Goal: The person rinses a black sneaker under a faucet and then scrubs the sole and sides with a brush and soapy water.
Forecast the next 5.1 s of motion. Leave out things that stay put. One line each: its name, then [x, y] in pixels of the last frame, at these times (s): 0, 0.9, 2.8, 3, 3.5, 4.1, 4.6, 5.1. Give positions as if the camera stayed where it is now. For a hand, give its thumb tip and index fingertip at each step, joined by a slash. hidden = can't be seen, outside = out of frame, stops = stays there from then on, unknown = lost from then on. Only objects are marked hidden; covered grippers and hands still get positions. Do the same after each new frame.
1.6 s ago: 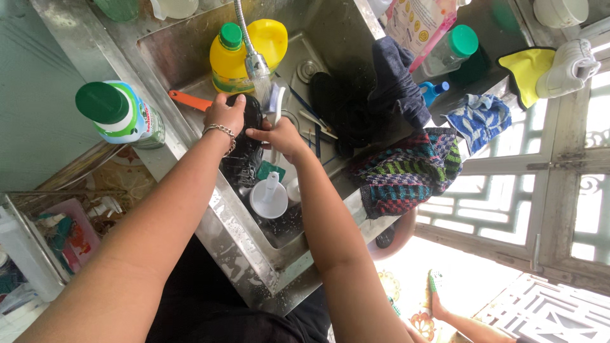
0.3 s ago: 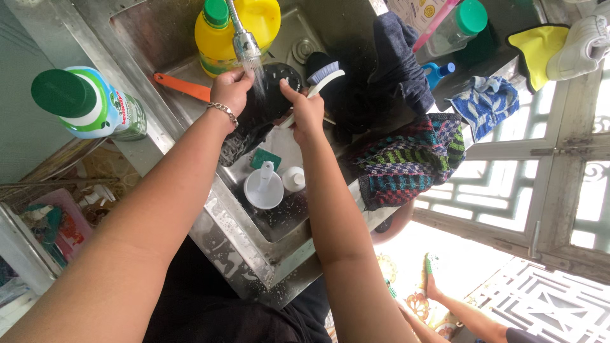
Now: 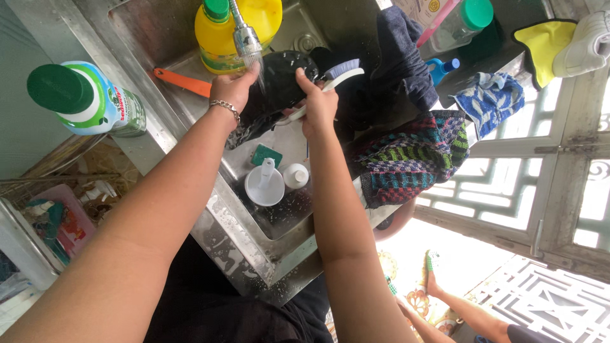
black sneaker: [272, 93] [312, 72] [326, 87] [325, 90] [283, 188] [284, 223] [289, 219] [290, 224]
white scrub brush with blue bristles: [331, 83] [378, 97] [407, 89] [409, 87] [345, 154] [340, 195] [351, 199] [351, 197]
left hand: [257, 65]/[254, 74] [245, 67]/[254, 70] outside outside [257, 233]/[249, 199] [256, 271]/[252, 249] [254, 257]/[251, 237] [252, 261]/[251, 245]
right hand: [299, 70]/[309, 83] [361, 66]/[356, 76] [402, 63]/[391, 55] [400, 61]/[387, 54] [336, 149]/[326, 145] [306, 211]/[316, 174] [311, 211]/[323, 173] [313, 210]/[326, 170]

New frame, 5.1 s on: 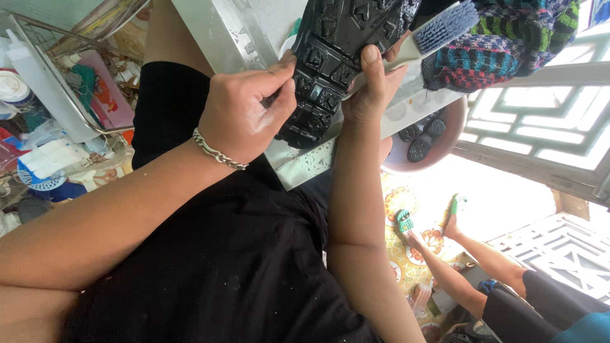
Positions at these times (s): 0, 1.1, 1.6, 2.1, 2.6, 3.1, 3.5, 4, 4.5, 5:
left hand: [292, 83]/[294, 62] [285, 66]/[285, 59] [292, 81]/[291, 65] [281, 50]/[281, 46] [294, 78]/[292, 64] [297, 72]/[288, 73] [292, 74]/[292, 69] [295, 65]/[292, 64] [282, 83]/[288, 69] [294, 79]/[291, 71]
right hand: [370, 53]/[393, 12] [365, 55]/[394, 13] [370, 52]/[393, 12] [369, 60]/[390, 22] [370, 54]/[391, 16] [367, 54]/[391, 17] [370, 52]/[401, 19] [366, 48]/[383, 23] [374, 50]/[397, 14] [375, 52]/[394, 21]

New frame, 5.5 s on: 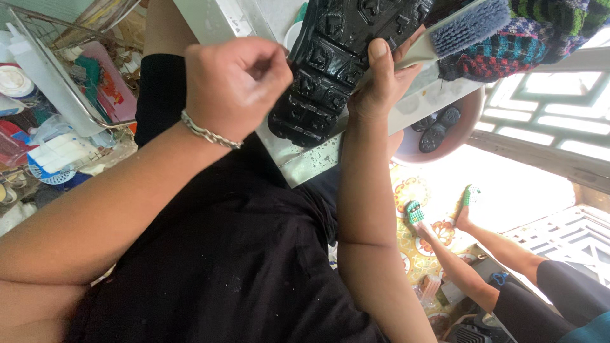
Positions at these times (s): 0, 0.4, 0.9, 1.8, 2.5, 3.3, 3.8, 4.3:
black sneaker: [345, 57] [345, 56] [338, 57] [343, 52] [342, 37] [315, 10] outside outside
white scrub brush with blue bristles: [440, 42] [443, 39] [438, 38] [437, 38] [431, 45] [440, 27] [307, 102] [329, 52]
left hand: [284, 52]/[283, 57] [297, 83]/[297, 64] [295, 81]/[282, 77] [289, 74]/[285, 67] [284, 76]/[276, 70] outside outside outside
right hand: [377, 46]/[409, 4] [382, 43]/[401, 8] [372, 43]/[394, 9] [371, 48]/[398, 9] [357, 63]/[391, 22] [355, 58]/[388, 57] [311, 60]/[312, 58] [335, 70]/[326, 39]

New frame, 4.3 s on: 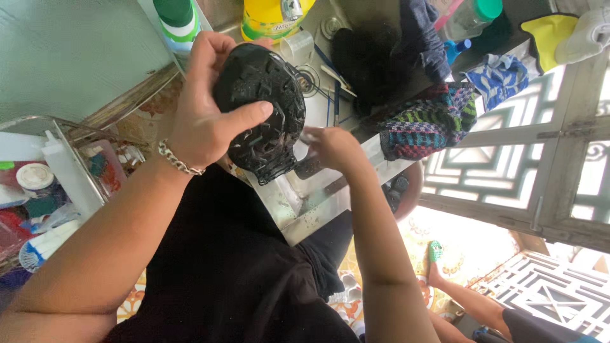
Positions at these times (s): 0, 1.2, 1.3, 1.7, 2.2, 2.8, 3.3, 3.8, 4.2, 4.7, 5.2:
black sneaker: [260, 110] [229, 149] [221, 158] [227, 170] [237, 185] [247, 154] [247, 154] [242, 151] [245, 147] [252, 153] [256, 147]
white scrub brush with blue bristles: [307, 139] [295, 168] [317, 154] [320, 150] [330, 150] [329, 141] [331, 126] [316, 92] [301, 77] stops
white oval-headed brush: [306, 121] [306, 121] [306, 121] [306, 121] [306, 121] hidden hidden hidden hidden [342, 123] [291, 155]
left hand: [268, 105]/[242, 51] [213, 140]/[167, 119] [196, 148]/[153, 129] [189, 170]/[160, 157] [201, 210]/[194, 189] [227, 210]/[213, 178] [216, 204]/[202, 177] [189, 198]/[189, 170] [194, 195]/[203, 159] [223, 207]/[223, 176] [250, 212]/[240, 177]
right hand: [312, 152]/[304, 131] [290, 193]/[289, 159] [299, 175]/[305, 144] [296, 178]/[301, 151] [315, 169]/[321, 142] [327, 170]/[333, 139] [326, 150]/[335, 127] [307, 126]/[302, 99] [296, 149]/[291, 140] [346, 160]/[354, 128] [304, 171]/[309, 154]

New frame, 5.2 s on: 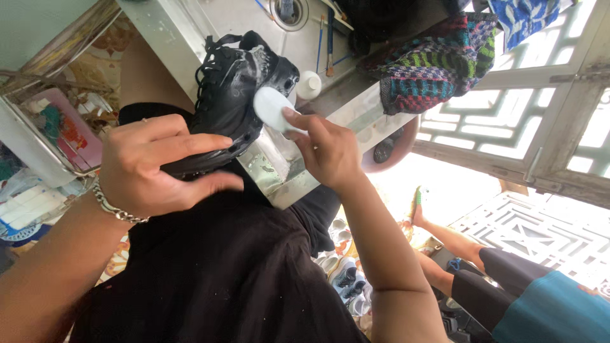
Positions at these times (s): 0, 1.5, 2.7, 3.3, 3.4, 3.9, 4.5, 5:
black sneaker: [236, 103] [242, 108] [269, 102] [261, 114] [256, 127] [240, 123] [252, 120] [234, 122]
white oval-headed brush: [278, 111] [300, 108] [268, 200] [272, 194] [293, 150] [268, 140] [257, 157] [273, 122]
left hand: [235, 181]/[219, 141] [232, 176]/[224, 160] [278, 169]/[255, 131] [256, 194]/[233, 171] [245, 208]/[226, 200] [215, 205]/[213, 197] [223, 204]/[216, 203] [209, 198]/[198, 195]
right hand: [294, 129]/[299, 109] [301, 135]/[305, 111] [293, 198]/[300, 177] [291, 199]/[294, 176] [296, 172]/[300, 151] [284, 155]/[291, 129] [284, 165]/[284, 141] [289, 142]/[294, 117]

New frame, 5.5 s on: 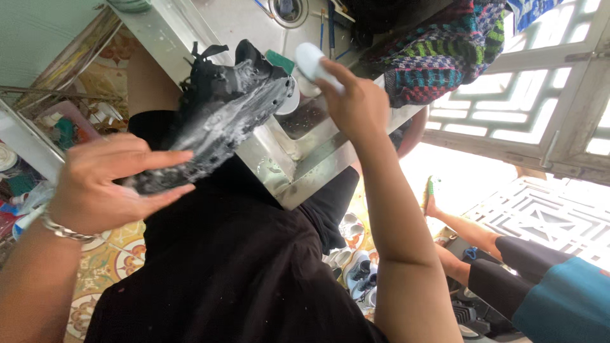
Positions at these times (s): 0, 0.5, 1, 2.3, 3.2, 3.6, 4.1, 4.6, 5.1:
black sneaker: [219, 116] [231, 96] [210, 99] [283, 89] [276, 94] [281, 93] [267, 111] [249, 129] [249, 132]
white oval-headed brush: [315, 65] [329, 85] [346, 109] [385, 106] [297, 126] [258, 154] [332, 103] [290, 139] [324, 99]
left hand: [187, 189]/[187, 156] [212, 149]/[214, 102] [289, 136]/[301, 56] [319, 148]/[360, 70] [260, 167]/[247, 108] [266, 164]/[247, 111] [245, 178]/[238, 131] [208, 200]/[207, 162] [200, 200]/[202, 168]
right hand: [318, 87]/[321, 69] [292, 104]/[289, 94] [347, 128]/[354, 106] [373, 123]/[387, 110] [295, 147]/[304, 125] [279, 164]/[289, 144] [321, 127]/[332, 110] [306, 151]/[314, 131] [319, 123]/[329, 107]

